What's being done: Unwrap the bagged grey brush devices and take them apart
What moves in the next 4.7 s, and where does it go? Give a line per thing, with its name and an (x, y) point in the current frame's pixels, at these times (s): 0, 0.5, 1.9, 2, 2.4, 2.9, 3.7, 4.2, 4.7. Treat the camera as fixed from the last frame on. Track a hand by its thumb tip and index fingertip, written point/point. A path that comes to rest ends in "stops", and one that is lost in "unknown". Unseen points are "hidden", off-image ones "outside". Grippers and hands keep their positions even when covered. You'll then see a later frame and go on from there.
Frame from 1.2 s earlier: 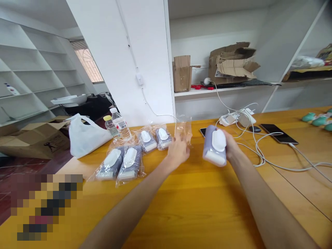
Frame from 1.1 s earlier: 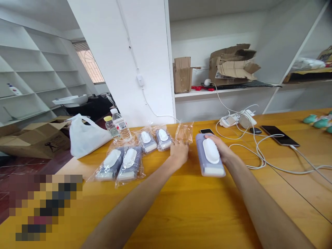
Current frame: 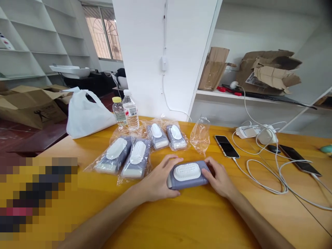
grey brush device with white bristles: (189, 175) (188, 170) (190, 168) stops
clear plastic end cap: (170, 180) (168, 171) (170, 167) (170, 167) (171, 166) (170, 169) (172, 167) stops
left hand: (178, 196)/(183, 161) (178, 184)/(177, 156) (159, 144)/(170, 151) (162, 146)/(171, 155) (178, 177)/(177, 159) (181, 186)/(179, 161) (181, 181)/(181, 158) stops
right hand: (200, 167)/(205, 170) (200, 191)/(195, 159) (200, 188)/(196, 157) (199, 185)/(195, 158) (197, 183)/(194, 159) (196, 185)/(194, 159) (195, 180)/(194, 161) stops

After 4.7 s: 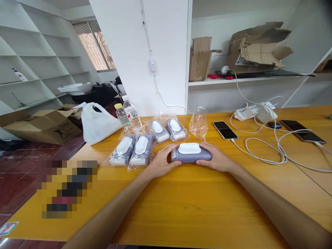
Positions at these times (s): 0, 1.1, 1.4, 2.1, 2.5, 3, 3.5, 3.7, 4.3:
clear plastic end cap: (174, 155) (175, 155) (175, 155) (175, 154) (175, 154) (173, 154) (169, 150) (168, 146) (168, 146)
left hand: (181, 163)/(180, 145) (180, 166)/(179, 147) (179, 165)/(179, 145) (179, 165)/(178, 144) (179, 165)/(177, 144) (177, 164)/(176, 143) (169, 157)/(176, 146) (167, 155)/(174, 149) (172, 155)/(176, 151)

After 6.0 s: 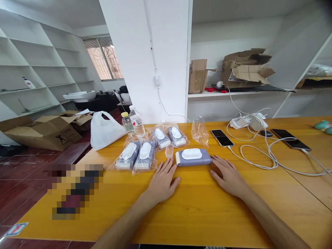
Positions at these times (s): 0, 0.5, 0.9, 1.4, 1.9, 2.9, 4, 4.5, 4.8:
grey brush device with white bristles: (193, 157) (198, 161) (196, 161) (195, 159) (198, 162) stops
left hand: (178, 179)/(177, 166) (177, 179)/(179, 169) (179, 174)/(179, 155) (182, 169)/(180, 154) (185, 174)/(184, 158) (185, 174)/(183, 157) stops
right hand: (212, 171)/(208, 160) (214, 168)/(215, 159) (204, 174)/(202, 155) (198, 167)/(198, 148) (202, 171)/(201, 155) (202, 171)/(202, 155) (201, 173)/(201, 155) stops

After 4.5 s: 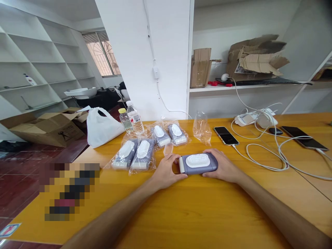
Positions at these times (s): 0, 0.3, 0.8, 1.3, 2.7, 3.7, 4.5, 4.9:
left hand: (186, 177)/(182, 159) (186, 177)/(182, 159) (183, 177)/(184, 158) (184, 178)/(185, 157) (184, 181)/(185, 158) (183, 176)/(187, 157) (181, 180)/(183, 169) (181, 181)/(183, 171)

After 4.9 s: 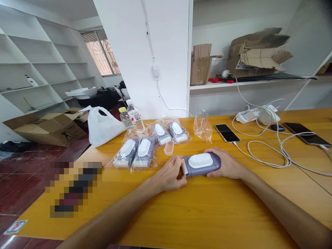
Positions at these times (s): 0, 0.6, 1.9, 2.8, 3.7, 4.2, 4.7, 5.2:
left hand: (182, 178)/(184, 169) (182, 174)/(183, 162) (185, 173)/(185, 158) (188, 179)/(187, 156) (185, 185)/(190, 161) (183, 182)/(189, 162) stops

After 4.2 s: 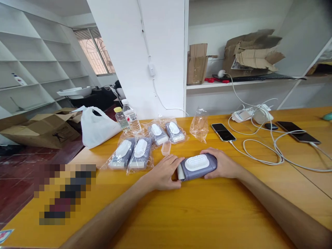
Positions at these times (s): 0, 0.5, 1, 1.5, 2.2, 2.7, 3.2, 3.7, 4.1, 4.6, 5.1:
left hand: (181, 182)/(187, 162) (181, 183)/(187, 159) (181, 182)/(187, 161) (182, 182)/(187, 159) (185, 182)/(186, 158) (182, 183)/(186, 160) (184, 176)/(185, 156) (182, 179)/(186, 157) (185, 179)/(185, 156) (185, 180)/(185, 156) (181, 169)/(185, 156)

